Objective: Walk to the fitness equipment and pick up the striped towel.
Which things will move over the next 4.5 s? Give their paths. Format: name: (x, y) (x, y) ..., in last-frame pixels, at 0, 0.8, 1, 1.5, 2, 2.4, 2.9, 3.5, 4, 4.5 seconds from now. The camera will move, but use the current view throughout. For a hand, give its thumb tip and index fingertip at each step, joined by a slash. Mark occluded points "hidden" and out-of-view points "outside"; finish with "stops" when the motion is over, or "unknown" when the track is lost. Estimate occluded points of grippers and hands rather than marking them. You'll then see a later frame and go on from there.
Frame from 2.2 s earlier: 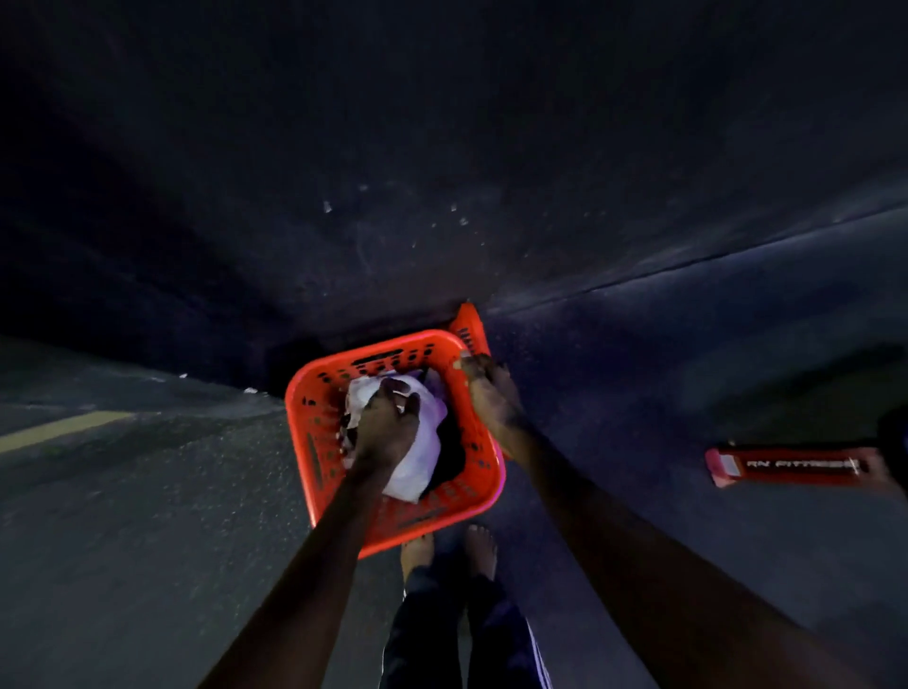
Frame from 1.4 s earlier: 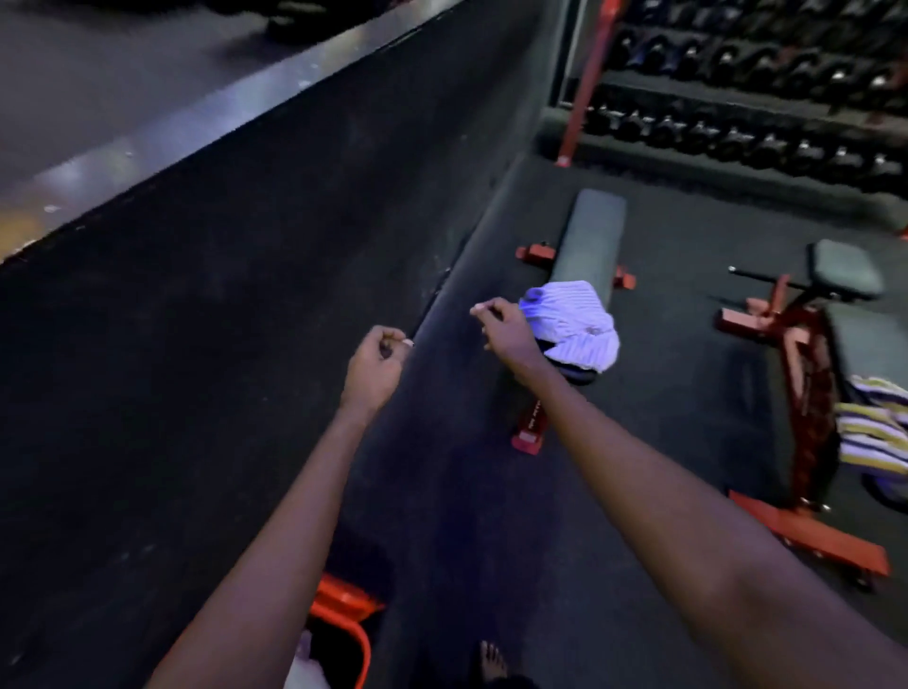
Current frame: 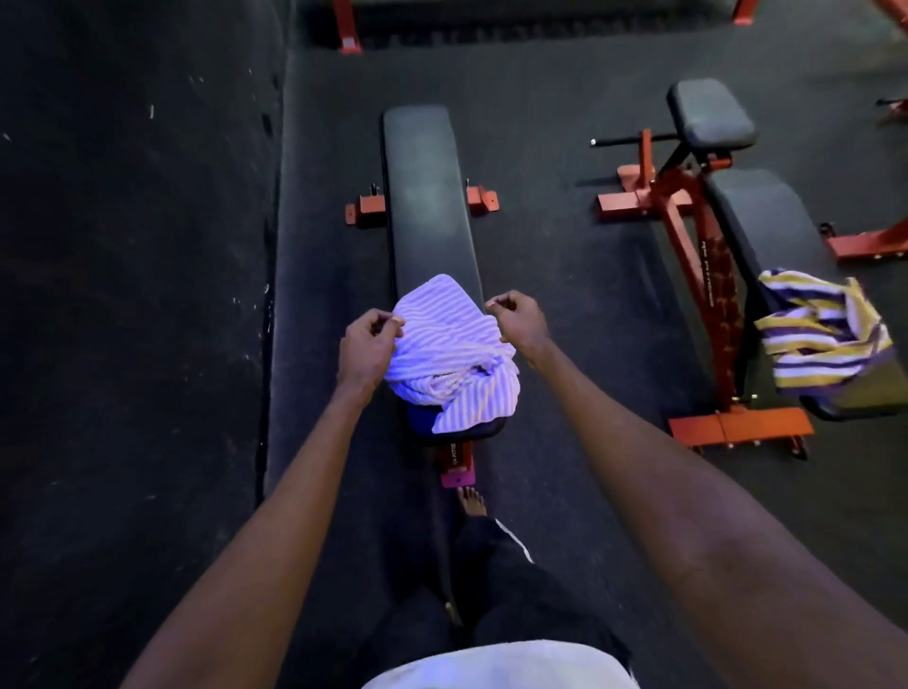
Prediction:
lavender and white zigzag-striped towel: (454, 355) (451, 347) (455, 352) (530, 308) (827, 305) outside outside outside outside outside
yellow, purple and white striped towel: (823, 332) (823, 332) (823, 332) (823, 332) (823, 332) (823, 332) (823, 332) (823, 332) (840, 333) outside
left hand: (396, 323)/(404, 329) (401, 299)/(407, 300) (408, 291)/(413, 293) (536, 208)/(547, 206) (857, 194)/(884, 195) outside outside outside (881, 341)/(847, 299) outside
right hand: (493, 307)/(491, 310) (426, 376)/(446, 341) (436, 358)/(446, 341) (556, 274)/(572, 272) (885, 286)/(882, 277) outside outside outside outside outside

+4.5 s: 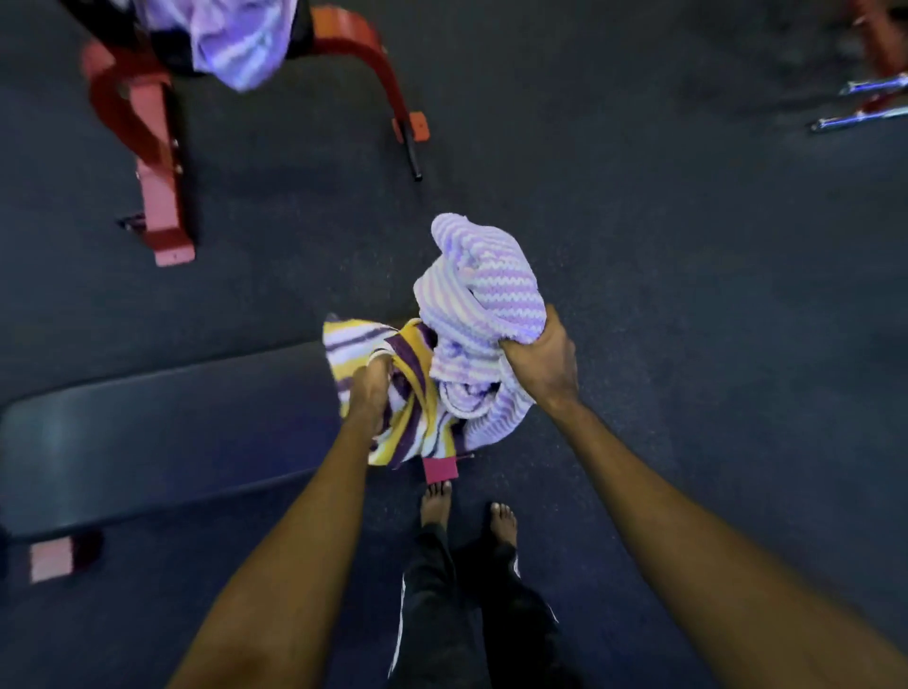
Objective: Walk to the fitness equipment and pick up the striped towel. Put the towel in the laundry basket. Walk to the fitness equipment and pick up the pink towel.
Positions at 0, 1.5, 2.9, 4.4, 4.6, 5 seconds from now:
lavender and white zigzag-striped towel: (478, 327) outside outside outside stops
yellow, purple and white striped towel: (393, 391) outside outside outside outside outside
left hand: (400, 359)/(404, 366) outside outside outside outside outside
right hand: (508, 330)/(530, 309) outside outside outside outside outside

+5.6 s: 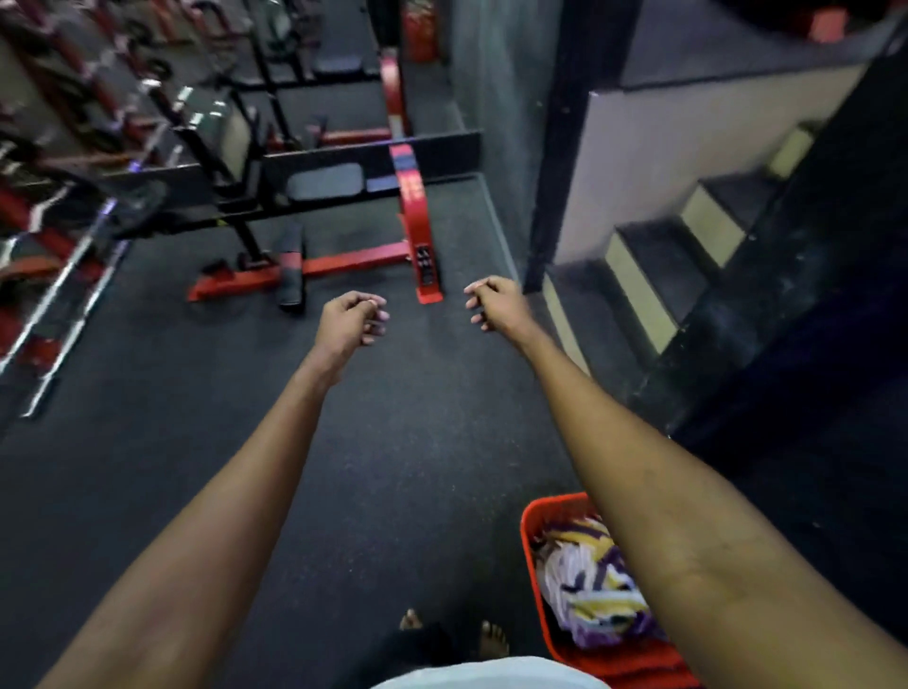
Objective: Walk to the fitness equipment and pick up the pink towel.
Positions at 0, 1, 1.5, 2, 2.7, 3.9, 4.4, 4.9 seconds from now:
left hand: (359, 309)/(370, 307) outside outside unknown
right hand: (468, 288)/(458, 293) outside outside unknown

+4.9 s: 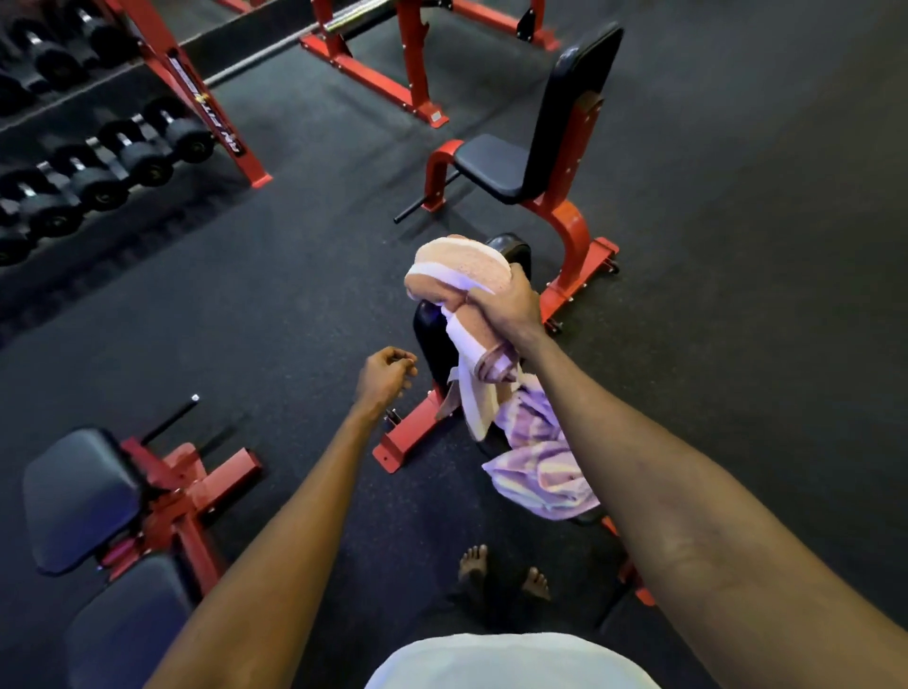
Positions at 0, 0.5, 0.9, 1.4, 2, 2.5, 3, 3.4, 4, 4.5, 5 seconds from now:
tan and white striped towel: (471, 315) (644, 257) (732, 391) (704, 459) (888, 592) outside hidden hidden hidden hidden hidden
pink and lilac checked towel: (543, 455) (543, 455) (543, 455) (575, 457) (819, 479) outside hidden hidden hidden hidden hidden
left hand: (404, 366)/(415, 364) (523, 365)/(533, 366) (591, 386)/(573, 379) (587, 455)/(568, 432) (855, 458)/(846, 451) outside unknown
right hand: (467, 291)/(495, 279) (691, 264)/(724, 266) (737, 345)/(776, 346) (727, 429)/(759, 436) outside outside unknown

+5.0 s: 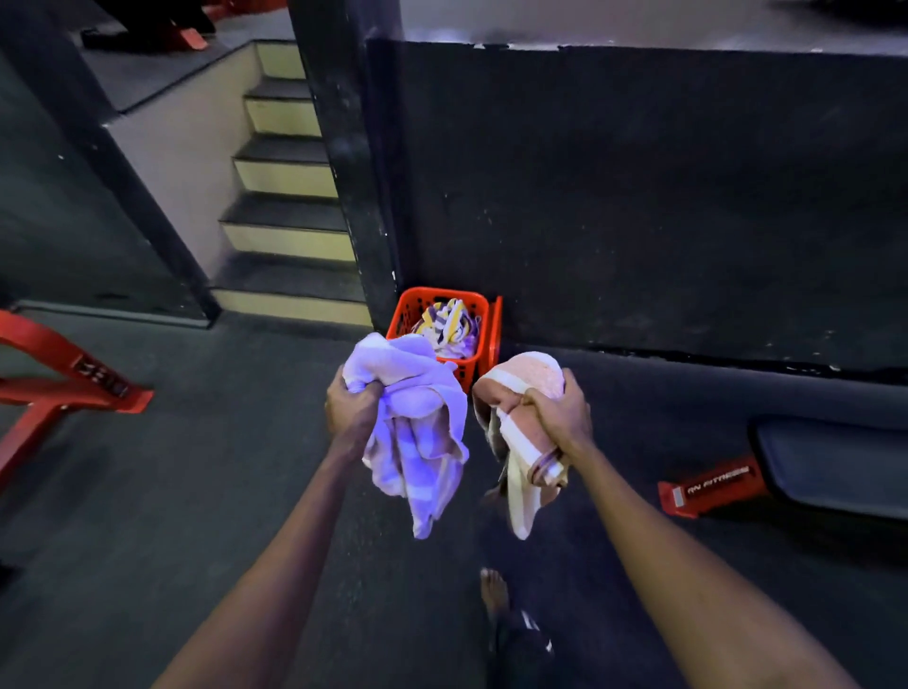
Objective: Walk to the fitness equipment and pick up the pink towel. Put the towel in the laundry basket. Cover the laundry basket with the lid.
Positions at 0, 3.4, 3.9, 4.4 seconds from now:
tan and white striped towel: (522, 426) (453, 340) (467, 344) (467, 344)
pink and lilac checked towel: (414, 423) (426, 318) stops
red perforated basket lid: (492, 335) (492, 335) (498, 340) (499, 316)
left hand: (377, 387)/(377, 373) (442, 304)/(434, 301) unknown
right hand: (527, 391)/(544, 379) (455, 307)/(458, 306) (494, 317)/(503, 319) (503, 292)/(511, 301)

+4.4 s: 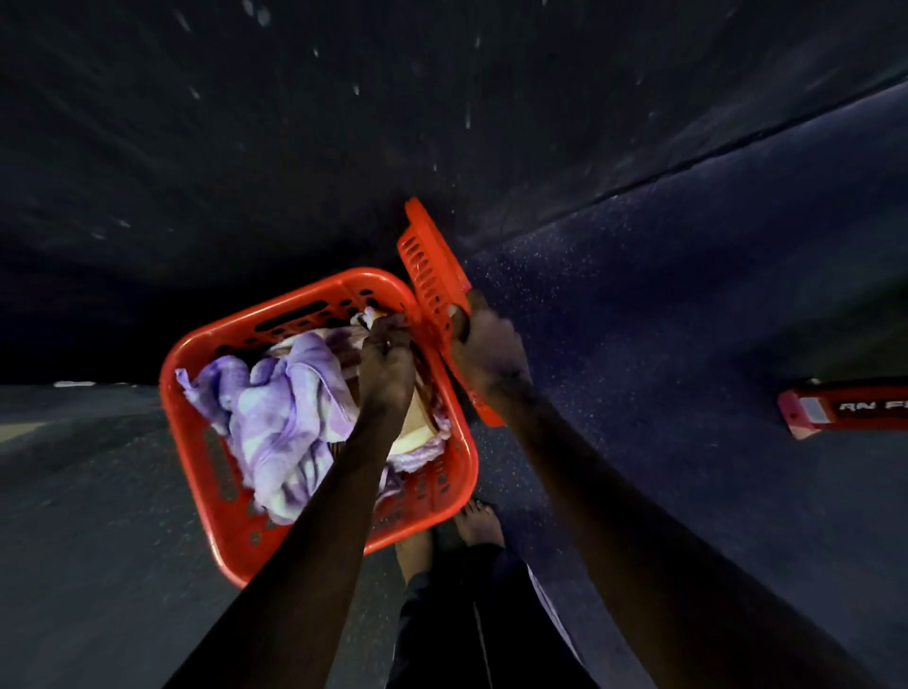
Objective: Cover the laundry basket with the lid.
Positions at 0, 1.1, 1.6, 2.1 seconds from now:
red perforated basket lid: (451, 310) (242, 428) (314, 423) (299, 433)
right hand: (468, 306)/(495, 306) (374, 351)/(378, 344) (433, 385)/(436, 367) (410, 371)/(427, 344)

